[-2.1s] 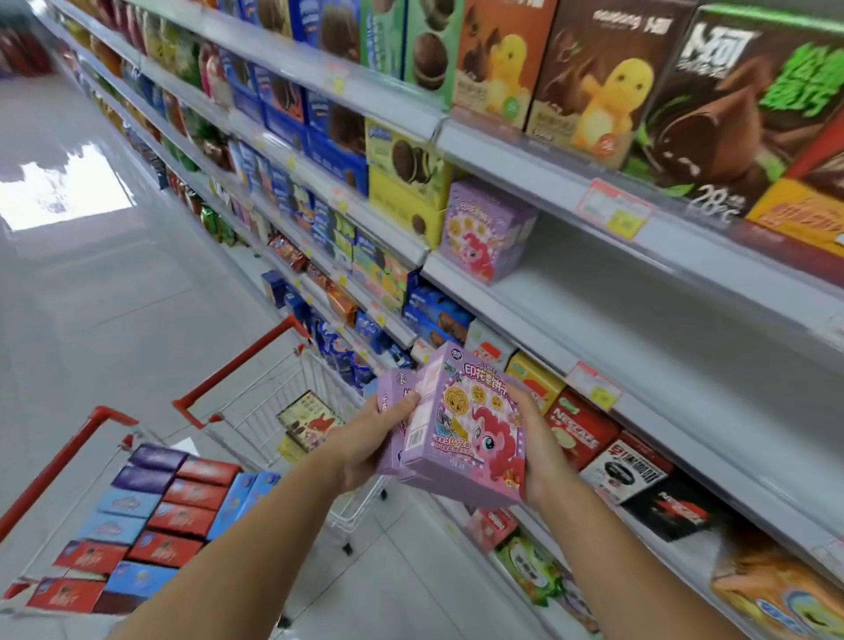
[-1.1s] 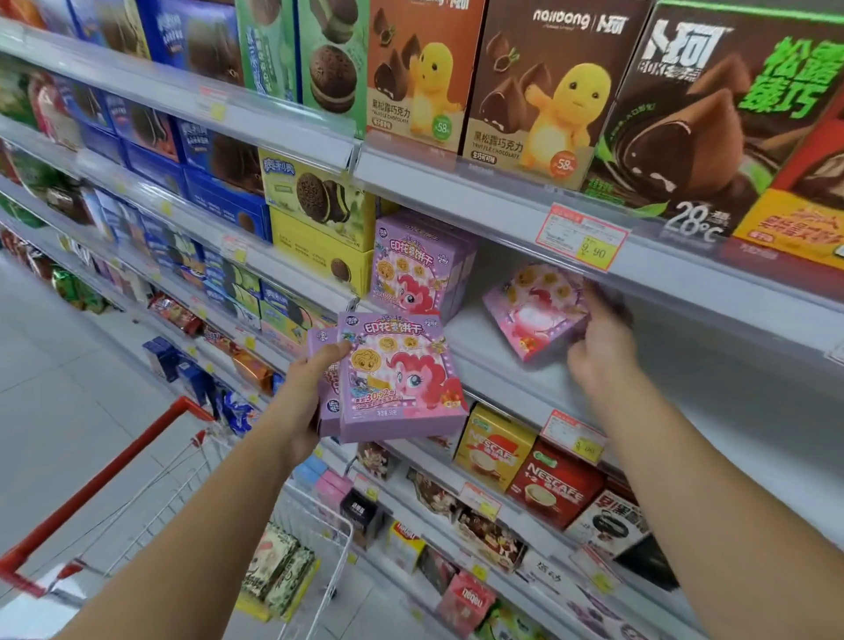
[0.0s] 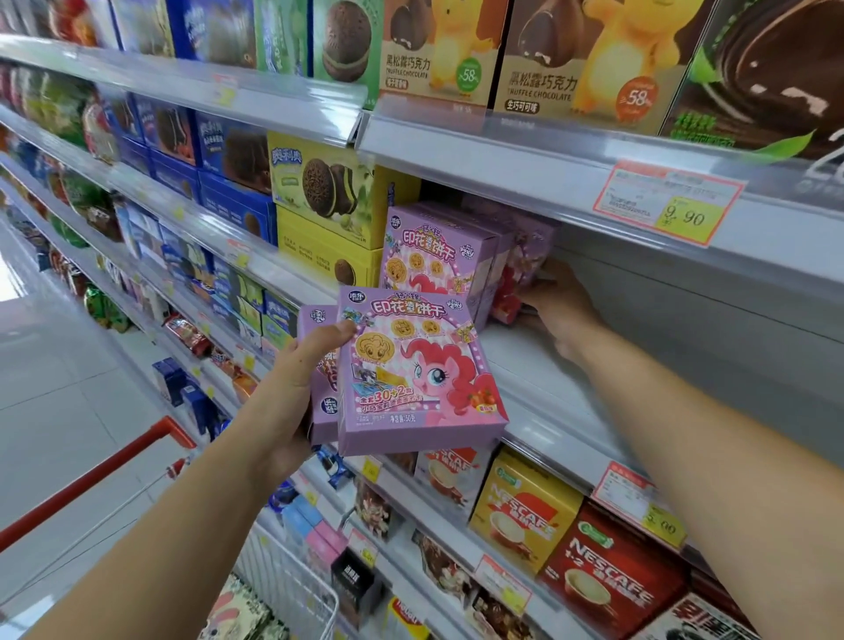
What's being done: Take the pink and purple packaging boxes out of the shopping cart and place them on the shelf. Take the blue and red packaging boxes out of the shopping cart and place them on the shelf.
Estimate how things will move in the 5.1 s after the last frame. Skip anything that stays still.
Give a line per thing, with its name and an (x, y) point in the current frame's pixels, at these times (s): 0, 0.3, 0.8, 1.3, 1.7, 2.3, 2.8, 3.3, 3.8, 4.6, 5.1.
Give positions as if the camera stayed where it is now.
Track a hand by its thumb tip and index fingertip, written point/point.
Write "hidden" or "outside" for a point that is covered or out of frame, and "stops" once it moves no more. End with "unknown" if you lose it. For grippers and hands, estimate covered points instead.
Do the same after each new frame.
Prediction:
pink-purple pony biscuit box: (417, 369) (424, 366) (522, 365) (612, 312) (598, 285) (522, 260) (525, 252) (525, 252) hidden hidden hidden
pink-purple pony biscuit box: (322, 373) (324, 372) (396, 375) (428, 386) (429, 379) (415, 375) (526, 367) (620, 296) (544, 267) (532, 257) hidden
left hand: (363, 328)/(360, 333) (362, 326)/(355, 330) (427, 350)/(398, 333) (413, 376)/(401, 349) (410, 377)/(412, 343) (403, 377)/(405, 332) (495, 308)/(506, 325) (475, 313)/(481, 316) (416, 320)/(429, 317) (403, 335)/(410, 330) (225, 434)/(240, 422)
right hand: (513, 303)/(514, 276) (525, 310)/(511, 278) (544, 347)/(529, 358) (629, 289)/(648, 298) (598, 297)/(615, 285) (528, 265)/(513, 264) (562, 333)/(550, 342) (645, 308)/(651, 310) (537, 291)/(537, 277) (546, 295)/(537, 275) (459, 341)/(444, 315)

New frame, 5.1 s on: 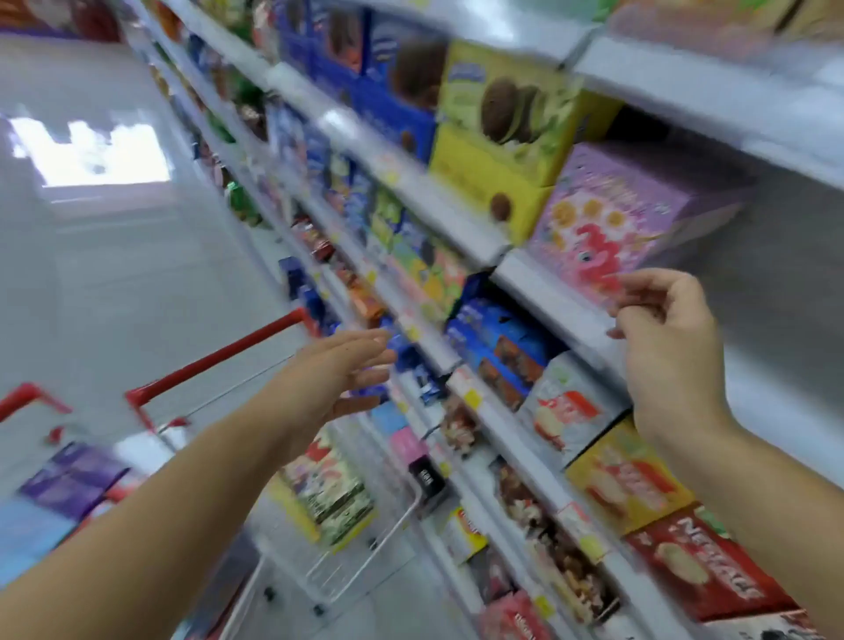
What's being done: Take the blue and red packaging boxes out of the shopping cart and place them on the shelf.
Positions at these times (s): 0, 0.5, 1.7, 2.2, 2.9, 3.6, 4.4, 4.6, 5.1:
blue Ultraman biscuit box: hidden outside outside outside outside (12, 545) (666, 420) outside (747, 307)
blue Ultraman biscuit box: hidden (72, 595) (24, 548) outside outside outside (334, 350) (534, 334) (527, 298)
blue Ultraman biscuit box: hidden (109, 597) (85, 587) outside outside outside (314, 484) (514, 462) (510, 394)
left hand: (381, 342)/(390, 335) outside/(6, 535) (8, 559)/(30, 558) outside outside outside (287, 368)/(292, 358) (473, 343)/(459, 333) (487, 305)/(463, 307)
right hand: (625, 306)/(626, 277) (148, 534)/(125, 515) (67, 540)/(116, 452) outside outside (61, 496)/(83, 493) (810, 388)/(750, 393) outside (810, 279)/(811, 280)

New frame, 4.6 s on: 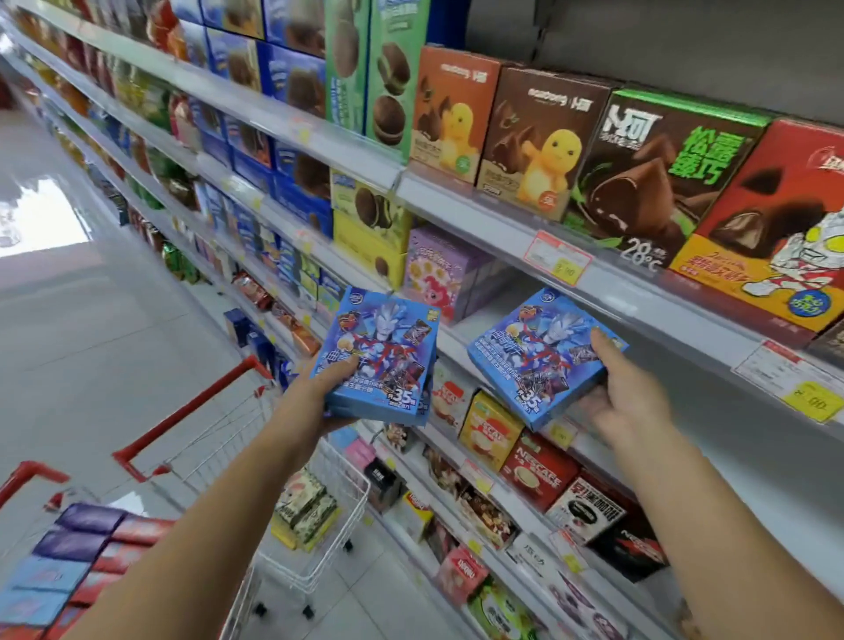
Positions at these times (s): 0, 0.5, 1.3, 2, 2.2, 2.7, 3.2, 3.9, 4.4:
blue Ultraman biscuit box: (545, 354) (519, 312) (499, 305) stops
blue Ultraman biscuit box: (378, 352) (393, 332) (435, 357) (620, 391) (615, 361) (549, 321) hidden hidden hidden
blue Ultraman biscuit box: (382, 414) (394, 385) (430, 415) (452, 385) (457, 382) (449, 369) (477, 379) (605, 348) (568, 304)
left hand: (355, 361)/(354, 355) (373, 335)/(367, 336) (418, 364)/(417, 360) (433, 374)/(437, 383) (438, 373)/(443, 379) (426, 360)/(434, 363) (456, 364)/(462, 363) (493, 335)/(500, 340) (474, 315)/(486, 320)
right hand: (581, 333)/(577, 345) (539, 294)/(544, 294) (470, 353)/(484, 358) (632, 387)/(638, 392) (621, 361)/(654, 357) (543, 334)/(552, 313) (557, 349)/(545, 351) (620, 346)/(634, 356) (561, 322)/(578, 300)

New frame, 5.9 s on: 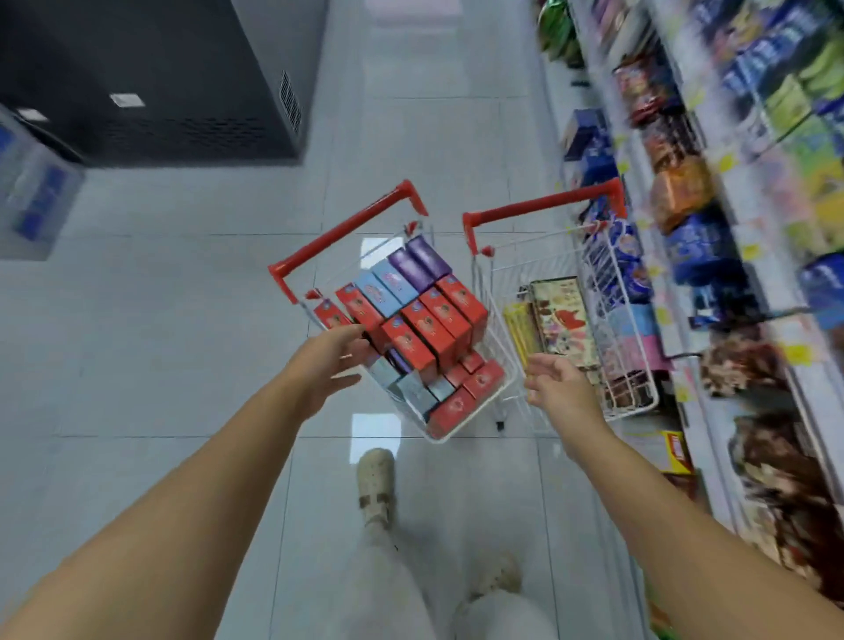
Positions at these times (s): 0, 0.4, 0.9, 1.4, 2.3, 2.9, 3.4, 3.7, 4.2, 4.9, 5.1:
red Ultraman biscuit box: (444, 313) (444, 313) (444, 313) (444, 313) (441, 315) (527, 318) outside outside outside outside outside
red Ultraman biscuit box: (463, 301) (463, 301) (463, 301) (463, 301) (455, 299) (523, 395) outside outside outside outside outside
red Ultraman biscuit box: (409, 346) (409, 346) (409, 346) (406, 343) (352, 320) (397, 273) (617, 411) (775, 578) outside (827, 451) (819, 454)
left hand: (367, 326)/(375, 333) (350, 291)/(358, 297) (358, 306)/(364, 302) (378, 322)/(375, 302) (334, 293)/(342, 305) (376, 254)/(393, 271) (734, 455)/(675, 455) outside outside outside outside
right hand: (532, 378)/(519, 359) (413, 342)/(441, 317) (402, 357)/(441, 315) (402, 347)/(436, 315) (437, 332)/(476, 294) (554, 316)/(605, 280) outside outside outside unknown

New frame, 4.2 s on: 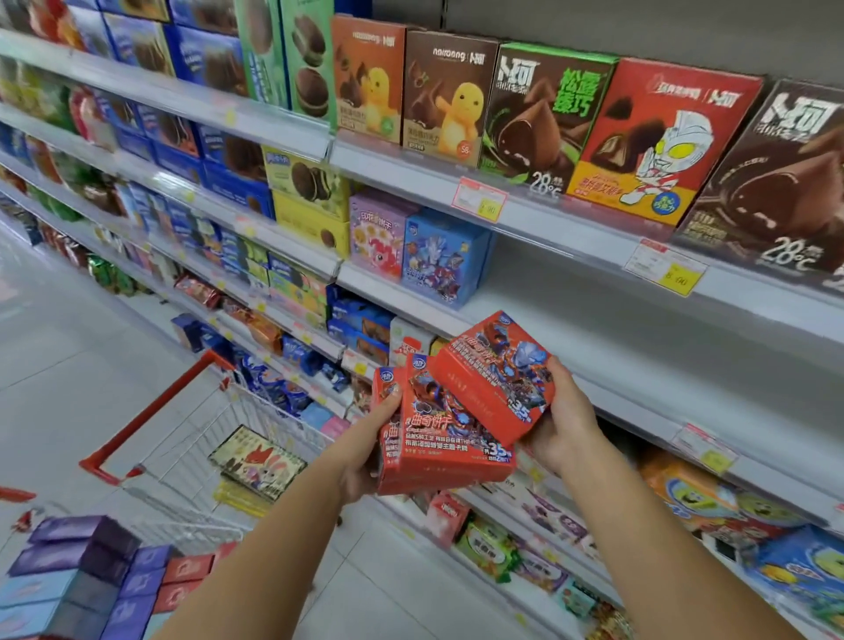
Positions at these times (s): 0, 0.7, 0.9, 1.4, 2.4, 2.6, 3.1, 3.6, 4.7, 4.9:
red Ultraman biscuit box: (497, 375) (532, 288) (516, 282) (505, 282) stops
red Ultraman biscuit box: (448, 429) (409, 386) (410, 387) (410, 377) (443, 385) (491, 389) (617, 313) (562, 288) (552, 282) (552, 282)
red Ultraman biscuit box: (388, 420) (356, 403) (358, 407) (360, 399) (392, 400) (420, 397) (473, 388) (471, 405) (509, 385) (526, 390)
red Ultraman biscuit box: hidden hidden hidden hidden hidden hidden (466, 445) (472, 462) (506, 447) (465, 413)
left hand: (401, 392)/(416, 429) (369, 367)/(389, 404) (372, 370)/(389, 407) (370, 363)/(392, 399) (408, 364)/(417, 403) (421, 365)/(428, 400) (463, 367)/(472, 392) (458, 391)/(467, 409) (493, 364)/(499, 389) (498, 367)/(504, 397)
right hand: (533, 351)/(506, 359) (557, 276)/(561, 282) (537, 264)/(550, 262) (513, 305)/(524, 291) (450, 372)/(460, 387) (505, 383)/(500, 393) (628, 316)/(635, 314) (553, 306)/(566, 294) (536, 381)/(537, 389) (555, 394)/(549, 397)

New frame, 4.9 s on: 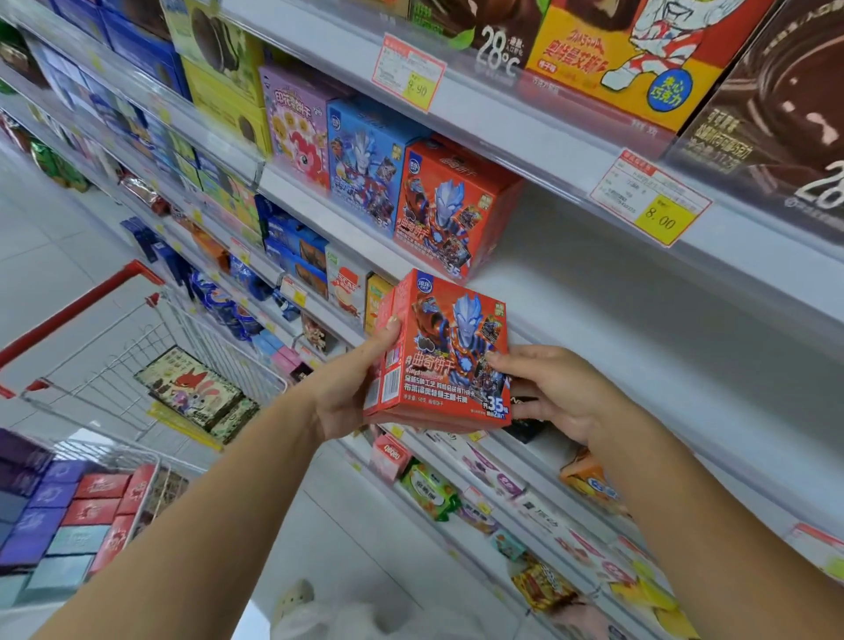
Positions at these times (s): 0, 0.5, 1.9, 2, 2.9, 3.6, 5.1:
red Ultraman biscuit box: (446, 352) (583, 267) (514, 210) (514, 210) hidden hidden hidden
red Ultraman biscuit box: (380, 369) (420, 339) (441, 313) (463, 314) (549, 203) (538, 185) hidden
left hand: (405, 321)/(424, 357) (408, 331)/(421, 340) (435, 303)/(443, 310) (457, 301)/(462, 310) (413, 256)/(429, 269) (404, 266)/(419, 276) outside
right hand: (482, 361)/(478, 363) (595, 291)/(593, 289) (513, 273)/(511, 288) (505, 305)/(504, 329) (541, 215)/(554, 196) (518, 240)/(525, 198) outside

